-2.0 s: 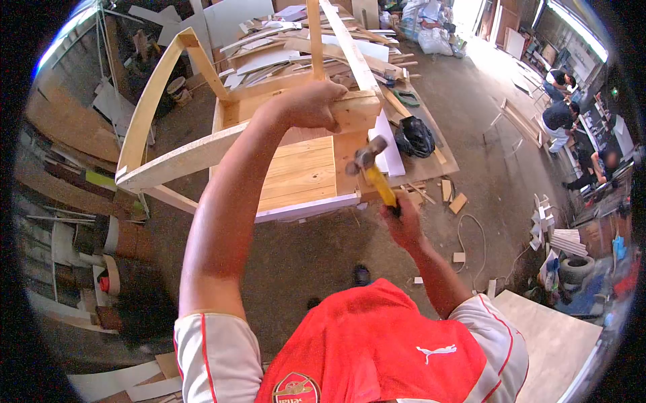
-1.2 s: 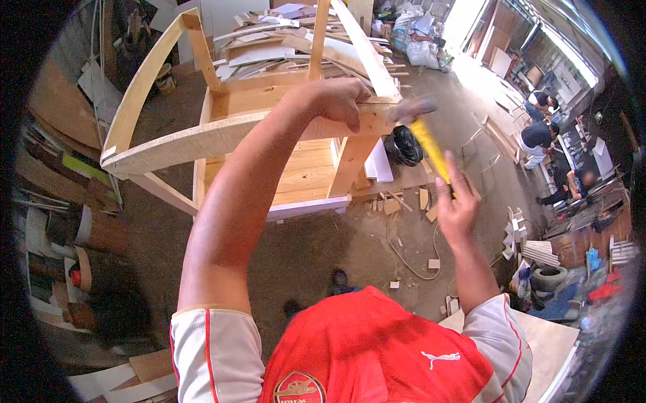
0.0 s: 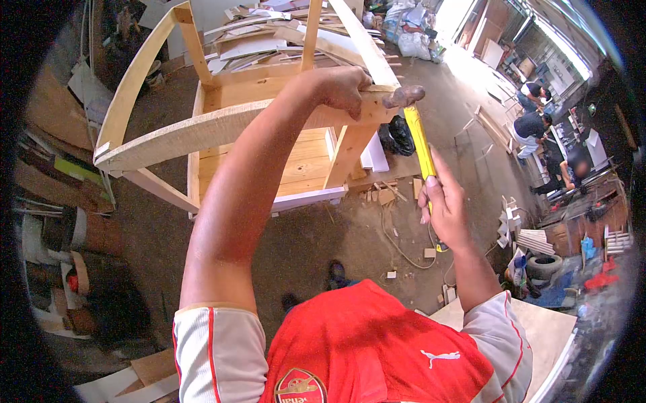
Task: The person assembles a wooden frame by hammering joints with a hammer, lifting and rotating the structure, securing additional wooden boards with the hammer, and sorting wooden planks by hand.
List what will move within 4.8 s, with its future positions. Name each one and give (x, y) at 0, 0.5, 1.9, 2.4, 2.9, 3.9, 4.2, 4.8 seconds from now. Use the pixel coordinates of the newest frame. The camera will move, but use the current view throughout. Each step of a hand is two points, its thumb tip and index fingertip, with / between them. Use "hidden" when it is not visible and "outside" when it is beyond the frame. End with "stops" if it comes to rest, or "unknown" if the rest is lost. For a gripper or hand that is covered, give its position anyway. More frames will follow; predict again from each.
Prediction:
ball-peen hammer with yellow handle: (421, 144) (427, 140) (411, 162) (393, 152) (384, 151) (416, 173) (396, 164) (402, 174)
left hand: (351, 117)/(359, 102) (352, 119)/(360, 104) (351, 118)/(356, 103) (351, 117)/(359, 104) (352, 120)/(358, 106) (352, 118)/(360, 103) (357, 119)/(364, 104) (362, 119)/(382, 94)
right hand: (433, 177)/(432, 149) (425, 185)/(434, 150) (404, 196)/(421, 171) (395, 187)/(407, 162) (390, 190)/(398, 166) (406, 200)/(419, 173) (397, 196)/(405, 171) (396, 200)/(412, 175)

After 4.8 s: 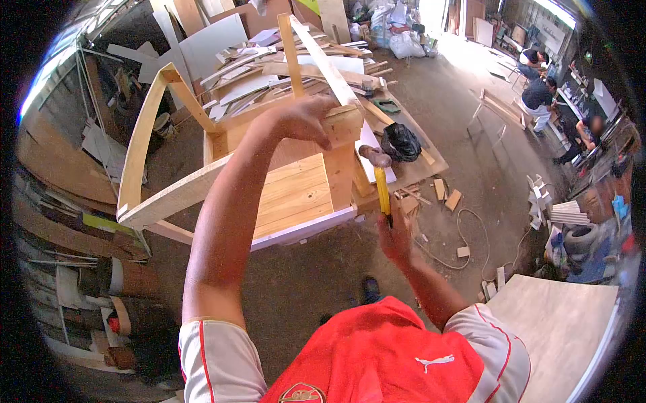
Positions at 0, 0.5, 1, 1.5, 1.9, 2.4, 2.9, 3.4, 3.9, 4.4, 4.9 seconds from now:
ball-peen hammer with yellow handle: (382, 187) (376, 181) (375, 176) (376, 180) (368, 184) (389, 159) (365, 176) (378, 170) (367, 179) (376, 182) (367, 192)
left hand: (325, 146)/(342, 115) (340, 146)/(358, 98) (362, 104)/(356, 97) (361, 105)/(356, 98) (355, 116)/(345, 96) (309, 151)/(319, 129) (308, 152)/(318, 132) (309, 151)/(316, 132) (309, 152)/(318, 131) stops
right hand: (382, 214)/(391, 187) (377, 210)/(386, 185) (381, 204)/(386, 180) (376, 206)/(384, 180) (372, 211)/(376, 189) (399, 196)/(402, 165) (384, 200)/(384, 173) (384, 210)/(389, 178) (380, 207)/(382, 181) (383, 214)/(388, 189) (369, 214)/(370, 208)

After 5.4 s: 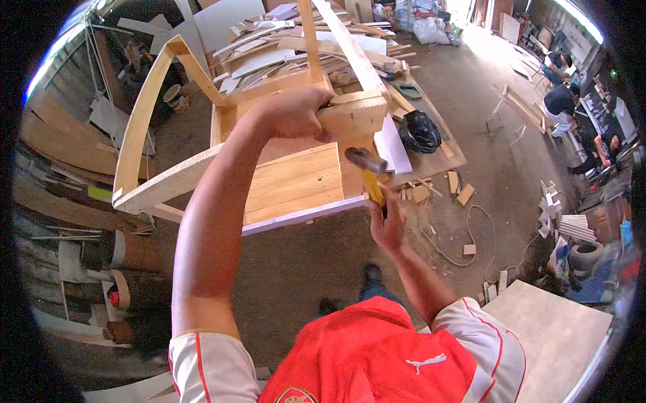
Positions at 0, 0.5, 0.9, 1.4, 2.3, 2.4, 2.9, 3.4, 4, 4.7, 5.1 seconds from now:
ball-peen hammer with yellow handle: (372, 185) (377, 177) (377, 183) (370, 169) (367, 167) (370, 173) (389, 185) (372, 161) (398, 193) (374, 169) (375, 173)
left hand: (322, 140)/(332, 116) (323, 140)/(334, 120) (319, 142)/(334, 121) (319, 142)/(332, 124) (320, 138)/(334, 121) (318, 134)/(333, 117) (322, 138)/(335, 116) (331, 136)/(344, 115) (332, 136)/(346, 118) (333, 135)/(348, 116) (331, 136)/(341, 121)
right hand: (371, 200)/(381, 190) (366, 190)/(374, 182) (365, 189)/(376, 184) (355, 185)/(368, 171) (353, 183)/(364, 182) (358, 184)/(369, 182) (368, 192)/(379, 190) (362, 181)/(372, 178) (376, 182)/(384, 177) (363, 182)/(374, 178) (358, 184)/(370, 181)

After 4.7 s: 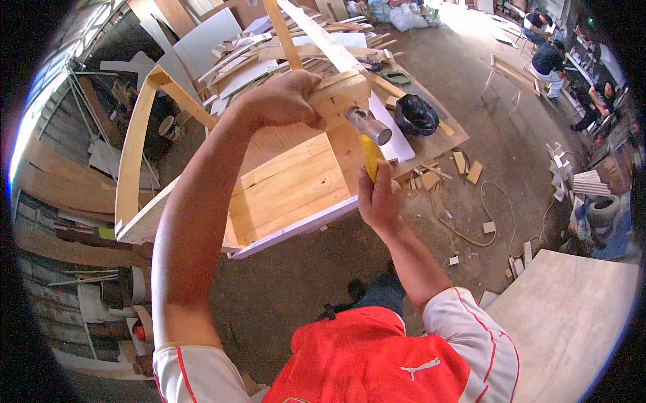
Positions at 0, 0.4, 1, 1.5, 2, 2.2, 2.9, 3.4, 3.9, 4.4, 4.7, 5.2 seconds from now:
ball-peen hammer with yellow handle: (369, 154) (371, 158) (334, 196) (213, 273) (153, 277) (147, 273) (127, 273) (149, 268) (146, 268) (146, 285) (155, 280) (158, 265)
left hand: (319, 127)/(331, 105) (316, 127)/(325, 111) (259, 161)/(250, 131) (123, 227)/(120, 213) (117, 231)/(120, 225) (116, 232)/(118, 230) (114, 231)/(117, 229) (114, 230)/(117, 229) (116, 229)/(118, 227) (114, 231)/(118, 232) stops
right hand: (360, 170)/(371, 164) (354, 173)/(367, 167) (320, 223)/(328, 213) (221, 299)/(223, 281) (160, 300)/(159, 282) (155, 296)/(151, 274) (141, 297)/(132, 276) (159, 292)/(153, 272) (158, 289)/(145, 272) (153, 295)/(142, 284) (162, 293)/(154, 283) (167, 280)/(159, 268)

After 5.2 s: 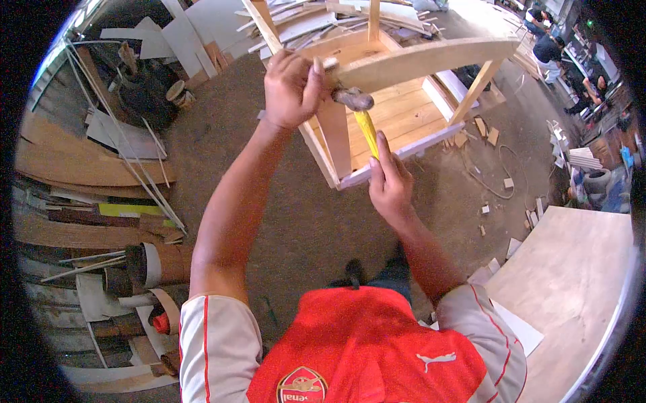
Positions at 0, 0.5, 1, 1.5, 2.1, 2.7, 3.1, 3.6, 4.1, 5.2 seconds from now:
ball-peen hammer with yellow handle: (368, 134) (392, 144) (375, 137) (364, 128) (378, 134) (372, 133) (380, 151) (373, 143) (395, 148) (382, 159)
left hand: (319, 64)/(312, 75) (316, 64)/(312, 67) (329, 66)/(316, 73) (326, 64)/(315, 72) (326, 64)/(317, 70) (330, 66)/(313, 72) (335, 85)/(308, 78) (324, 85)/(322, 71) (325, 86)/(324, 67) (336, 90)/(309, 80)
right hand: (373, 160)/(381, 134) (384, 168)/(402, 144) (371, 160)/(387, 136) (365, 158)/(375, 135) (373, 159)/(392, 135) (370, 160)/(384, 134) (384, 177)/(391, 151) (385, 171)/(390, 144) (392, 173)/(405, 148) (373, 176)/(390, 156)

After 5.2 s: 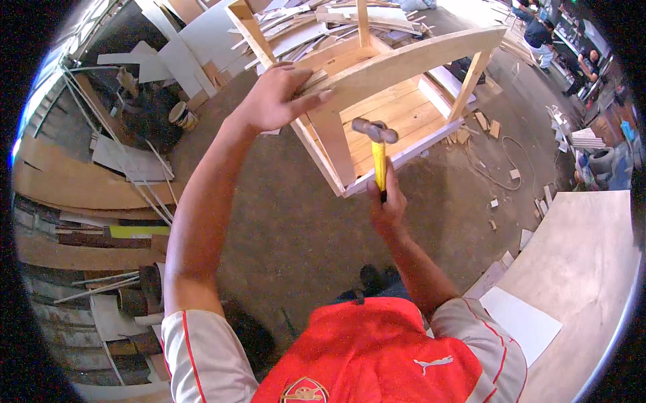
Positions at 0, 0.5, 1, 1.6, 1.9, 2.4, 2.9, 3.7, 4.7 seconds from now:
ball-peen hammer with yellow handle: (380, 161) (365, 159) (377, 168) (366, 167) (366, 167) (351, 159) (341, 154) (344, 156) (348, 158)
left hand: (326, 99)/(301, 91) (327, 100)/(301, 91) (329, 99)/(301, 91) (328, 98)/(302, 92) (328, 97)/(302, 90) (314, 87)/(304, 80) stops
right hand: (373, 179)/(388, 158) (360, 183)/(379, 158) (351, 183)/(374, 167) (341, 185)/(362, 169) (341, 181)/(365, 167) (350, 190)/(361, 161) (346, 185)/(353, 154) (351, 191)/(355, 158) (353, 187)/(364, 160)

